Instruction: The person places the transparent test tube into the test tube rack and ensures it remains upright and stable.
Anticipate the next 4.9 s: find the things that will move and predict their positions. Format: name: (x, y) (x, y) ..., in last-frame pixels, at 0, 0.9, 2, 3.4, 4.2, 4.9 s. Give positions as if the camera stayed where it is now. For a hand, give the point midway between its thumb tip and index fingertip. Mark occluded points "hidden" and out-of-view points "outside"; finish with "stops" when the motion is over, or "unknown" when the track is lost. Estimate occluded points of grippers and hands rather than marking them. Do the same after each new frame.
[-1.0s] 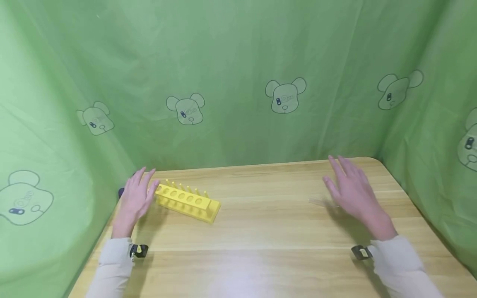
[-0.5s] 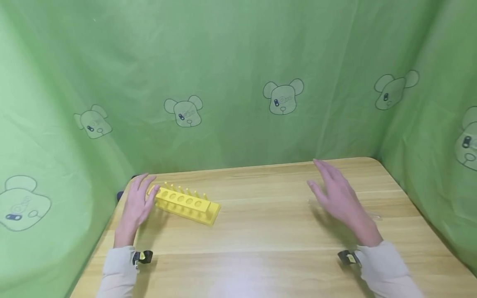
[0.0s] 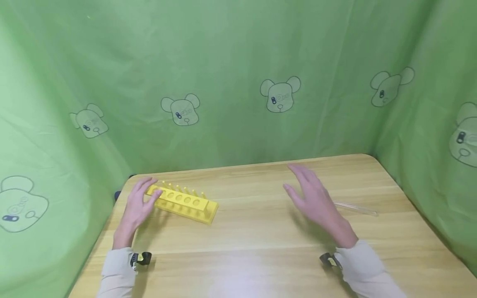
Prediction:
left hand: (172, 185) (179, 193) (178, 193) (177, 191) (179, 190) (183, 191)
right hand: (297, 174) (251, 194) (218, 201) (205, 199) (210, 198) (216, 196)

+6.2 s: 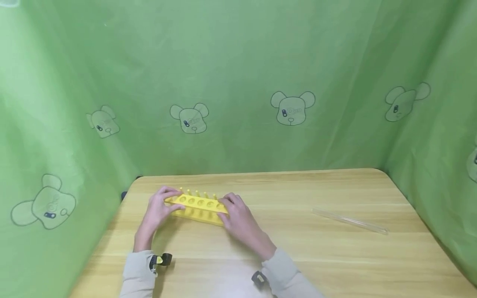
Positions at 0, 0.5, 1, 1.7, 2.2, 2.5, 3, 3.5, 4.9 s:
yellow test tube rack: (198, 207) (200, 207) (205, 207) (209, 208) (214, 207) (218, 207) (224, 206) (228, 206) (242, 200)
left hand: (195, 199) (198, 200) (201, 200) (204, 201) (207, 202) (210, 202) (216, 201) (220, 200) (234, 197)
right hand: (230, 205) (234, 206) (239, 205) (244, 204) (248, 202) (252, 202) (259, 200) (262, 200) (276, 194)

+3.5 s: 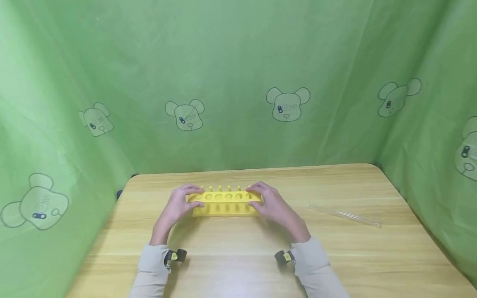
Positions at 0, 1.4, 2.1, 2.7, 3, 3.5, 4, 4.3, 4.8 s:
yellow test tube rack: (224, 202) (239, 197) (243, 197) stops
left hand: (217, 197) (230, 193) (236, 193) stops
right hand: (259, 196) (273, 190) (278, 190) (278, 190) (279, 189) (292, 187) (307, 190) (317, 190) (323, 196)

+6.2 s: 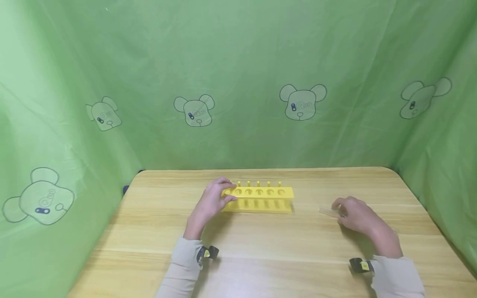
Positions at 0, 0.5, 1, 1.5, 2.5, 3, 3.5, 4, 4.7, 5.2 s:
transparent test tube: (357, 221) (357, 221) (357, 221) (355, 217) (349, 203) (346, 198) (343, 194) (336, 188) (336, 182) (336, 178)
right hand: (346, 213) (348, 213) (347, 213) (347, 206) (350, 186) (350, 182) (347, 180) (343, 178) (347, 171) (348, 166)

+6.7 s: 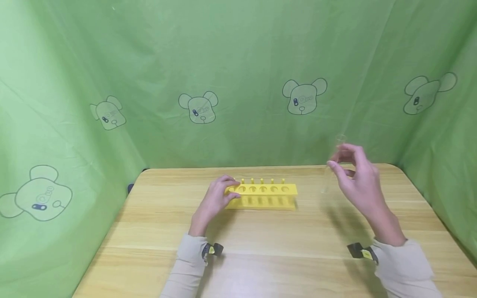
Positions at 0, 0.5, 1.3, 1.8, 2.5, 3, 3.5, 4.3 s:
transparent test tube: (332, 165) (328, 164) (322, 166) (316, 164) (311, 164) (306, 164) (302, 164) (295, 165)
right hand: (345, 156) (340, 156) (332, 156) (326, 155) (322, 155) (317, 156) (314, 156) (307, 157)

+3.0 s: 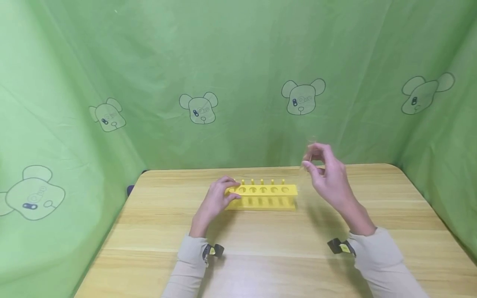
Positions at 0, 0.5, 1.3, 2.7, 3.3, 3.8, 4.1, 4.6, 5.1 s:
transparent test tube: (305, 164) (301, 164) (295, 165) (286, 164) (282, 163) (278, 162) (275, 162) (272, 162) (268, 163)
right hand: (316, 156) (313, 156) (306, 157) (297, 157) (293, 155) (288, 156) (286, 155) (282, 155) (280, 155)

